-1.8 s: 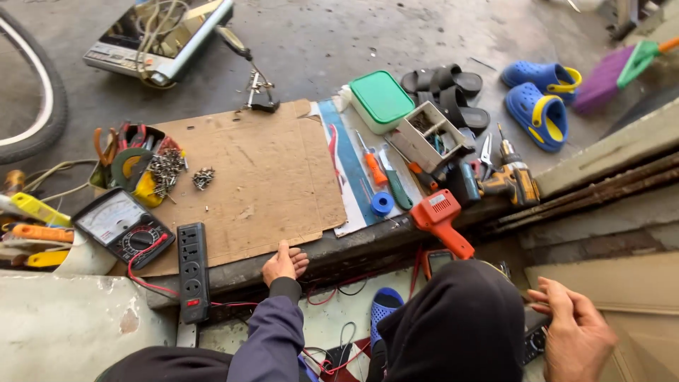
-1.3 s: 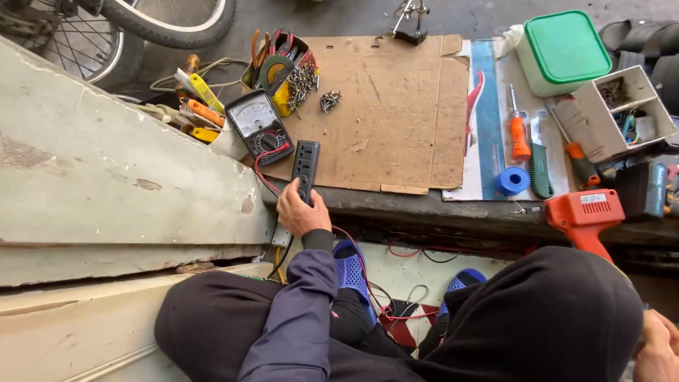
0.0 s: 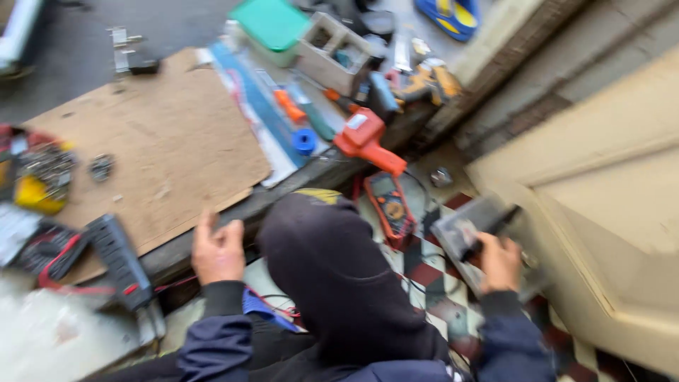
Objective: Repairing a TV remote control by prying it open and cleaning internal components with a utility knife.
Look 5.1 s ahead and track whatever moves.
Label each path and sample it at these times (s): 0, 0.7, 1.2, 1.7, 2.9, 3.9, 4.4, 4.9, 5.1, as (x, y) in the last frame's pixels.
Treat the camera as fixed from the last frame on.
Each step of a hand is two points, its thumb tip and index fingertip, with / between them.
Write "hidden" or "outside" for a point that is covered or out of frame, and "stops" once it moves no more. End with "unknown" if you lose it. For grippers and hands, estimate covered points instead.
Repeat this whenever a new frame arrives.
black TV remote control: (490, 233) (175, 226) (178, 172) (193, 181) (192, 213) (191, 202) (186, 201) (190, 190) (192, 191)
green utility knife: (311, 112) (311, 112) (311, 112) (311, 112) (311, 112) (314, 121) (252, 191) (237, 205) (237, 206)
left hand: (237, 222)/(210, 210) (182, 206)/(185, 199) (184, 159)/(177, 159) (205, 173)/(203, 177) (194, 215)/(190, 207) (187, 204)/(196, 199) (193, 198)/(187, 202) (201, 187)/(186, 196) (202, 191)/(188, 197)
right hand: (484, 237)/(495, 237) (197, 258)/(196, 236) unknown

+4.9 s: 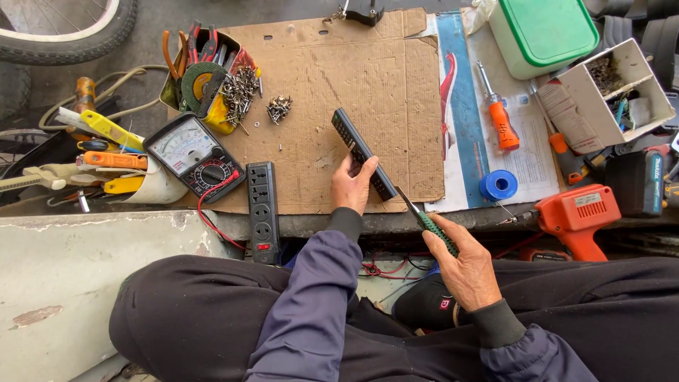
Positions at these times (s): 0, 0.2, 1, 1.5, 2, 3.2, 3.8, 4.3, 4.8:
black TV remote control: (364, 155) (365, 156) (363, 156) (363, 155) (357, 161) (371, 199) (373, 203) (398, 201) (396, 210)
green utility knife: (430, 225) (428, 224) (419, 233) (408, 224) (429, 195) (437, 165) stops
left hand: (377, 159)/(353, 152) (376, 161)/(354, 155) (377, 162)/(354, 155) (372, 165)/(356, 155) (373, 173)/(356, 168) (357, 199)/(359, 199) (370, 202)/(367, 202) (388, 222)/(386, 203) (379, 218)/(381, 201)
right hand: (424, 236)/(427, 216) (425, 234)/(427, 216) (416, 240)/(417, 217) (417, 241)/(413, 213) (424, 208)/(438, 179) (389, 212)/(392, 184) (405, 222)/(400, 195) (380, 221)/(408, 182) (383, 230)/(407, 190)

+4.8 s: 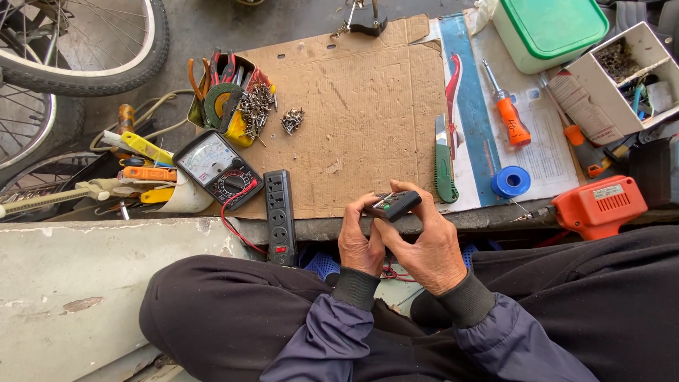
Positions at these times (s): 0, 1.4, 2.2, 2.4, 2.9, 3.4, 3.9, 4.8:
black TV remote control: (390, 205) (374, 201) (384, 208) (385, 208) (385, 209) (382, 207) stops
left hand: (378, 215)/(378, 198) (387, 245)/(355, 209) (407, 254)/(364, 212) stops
right hand: (377, 223)/(396, 184) (387, 201)/(382, 182) (393, 204)/(389, 188) (394, 203)/(389, 189) (397, 204)/(390, 190) (395, 218)/(388, 189) (395, 219)/(385, 189) (390, 222)/(385, 186)

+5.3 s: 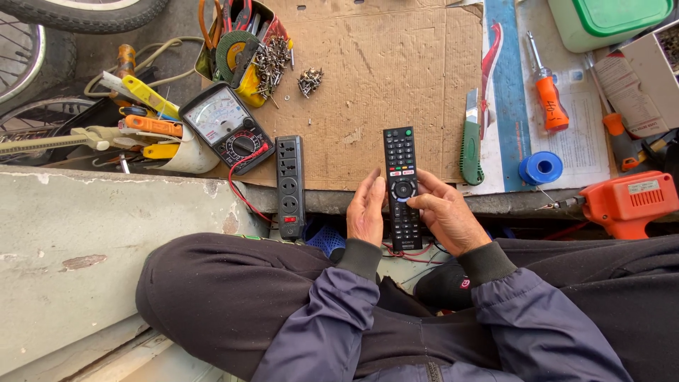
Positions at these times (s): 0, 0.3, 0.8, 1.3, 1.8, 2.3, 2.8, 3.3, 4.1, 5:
black TV remote control: (402, 189) (399, 195) (397, 198) (386, 198) (388, 210) (392, 218) (398, 218) stops
left hand: (384, 180)/(379, 169) (382, 178)/(382, 167) (385, 180)/(381, 170) (373, 178)/(367, 174) (363, 182)/(350, 157) (360, 178)/(359, 162) (364, 179)/(362, 164) (371, 185)/(364, 164) stops
right hand: (412, 208)/(404, 168) (410, 213)/(402, 171) (408, 214)/(400, 172) (397, 231)/(398, 204) (407, 255)/(401, 225) (413, 259)/(406, 234) (423, 243)/(414, 233) stops

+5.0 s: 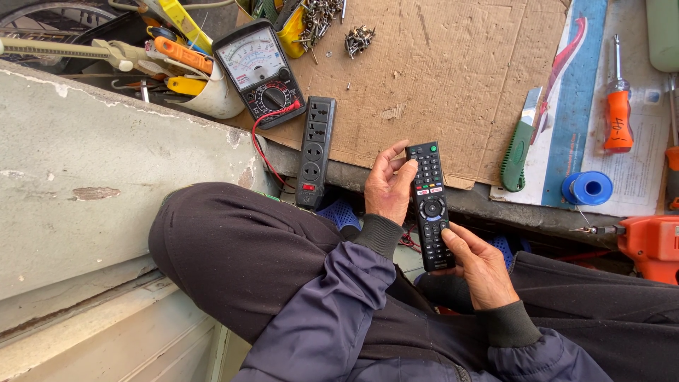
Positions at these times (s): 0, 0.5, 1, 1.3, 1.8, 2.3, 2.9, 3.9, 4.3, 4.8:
black TV remote control: (431, 206) (431, 206) (431, 207) (431, 207) (430, 208) (430, 208) (427, 210) (420, 190) (419, 188) (418, 183)
left hand: (413, 168)/(407, 145) (404, 165)/(407, 145) (409, 166)/(406, 146) (409, 168)/(405, 147) (410, 165)/(405, 147) (412, 164)/(405, 148) (414, 165)/(400, 150) (392, 151)/(375, 144) (388, 150)/(372, 142) (395, 152)/(378, 142)
right hand: (449, 237)/(441, 224) (450, 237)/(441, 223) (449, 237)/(440, 224) (448, 237)/(441, 224) (447, 235)/(441, 223) (444, 235)/(441, 223) (443, 235)/(440, 224) (470, 223)/(448, 212) (471, 226)/(449, 212) (463, 226)/(451, 209)

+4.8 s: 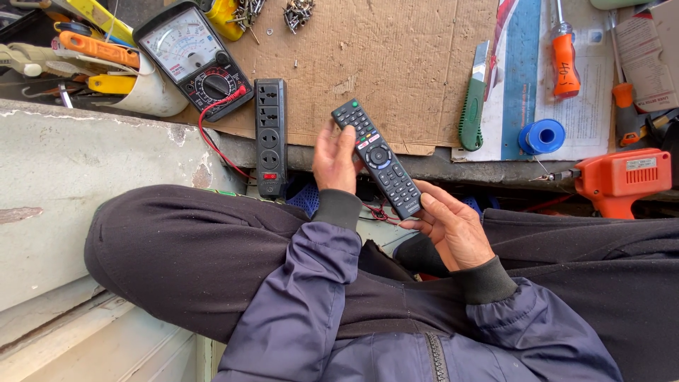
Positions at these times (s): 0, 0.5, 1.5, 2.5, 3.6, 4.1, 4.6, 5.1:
black TV remote control: (378, 158) (399, 136) (399, 133) (395, 133) (395, 134) (394, 134) (394, 135) (389, 137)
left hand: (350, 128)/(334, 120) (398, 154)/(389, 136) (407, 159)/(391, 137) (403, 159)/(388, 140) (402, 158)/(388, 141) (402, 159)/(388, 141) (401, 159)/(388, 142) (405, 153)/(393, 143)
right hand: (426, 196)/(413, 180) (429, 187)/(425, 166) (428, 186)/(435, 163) (392, 202)/(420, 164) (392, 201)/(420, 162) (393, 199)/(420, 160) (394, 199)/(420, 160) (408, 196)/(413, 160)

